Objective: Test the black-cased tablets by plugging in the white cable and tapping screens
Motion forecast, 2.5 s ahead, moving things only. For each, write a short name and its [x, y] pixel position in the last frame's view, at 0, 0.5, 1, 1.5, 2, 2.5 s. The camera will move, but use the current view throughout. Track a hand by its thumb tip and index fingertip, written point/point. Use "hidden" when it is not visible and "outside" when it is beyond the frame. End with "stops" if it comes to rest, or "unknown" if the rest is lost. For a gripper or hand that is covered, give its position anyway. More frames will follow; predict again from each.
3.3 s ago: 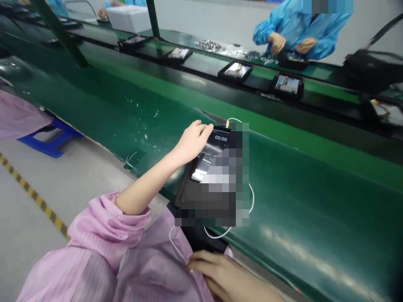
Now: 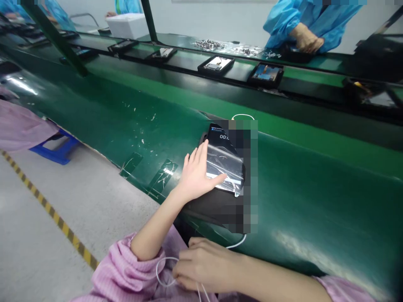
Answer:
white cable: [242, 242] [241, 242] [240, 242] [243, 240] [256, 176] [252, 177]
left hand: [225, 174]/[208, 140] [221, 173]/[208, 142] [219, 169]/[209, 143] [223, 175]/[208, 144] [232, 188]/[209, 144] [233, 184]/[214, 149]
right hand: [175, 285]/[178, 276] [174, 282]/[177, 274] [174, 282]/[178, 274] [190, 270]/[185, 266] [240, 117]/[237, 124] [226, 116]/[230, 123]

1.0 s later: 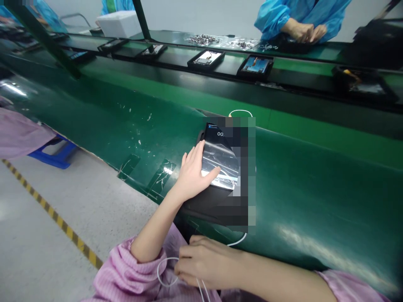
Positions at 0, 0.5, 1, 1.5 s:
white cable: [242, 240] [244, 238] [255, 173] [251, 174]
left hand: [217, 167]/[206, 141] [221, 173]/[205, 142] [231, 185]/[207, 142] [232, 182]/[211, 148]
right hand: [177, 282]/[180, 274] [192, 270]/[187, 266] [237, 113]/[234, 121] [223, 113]/[227, 120]

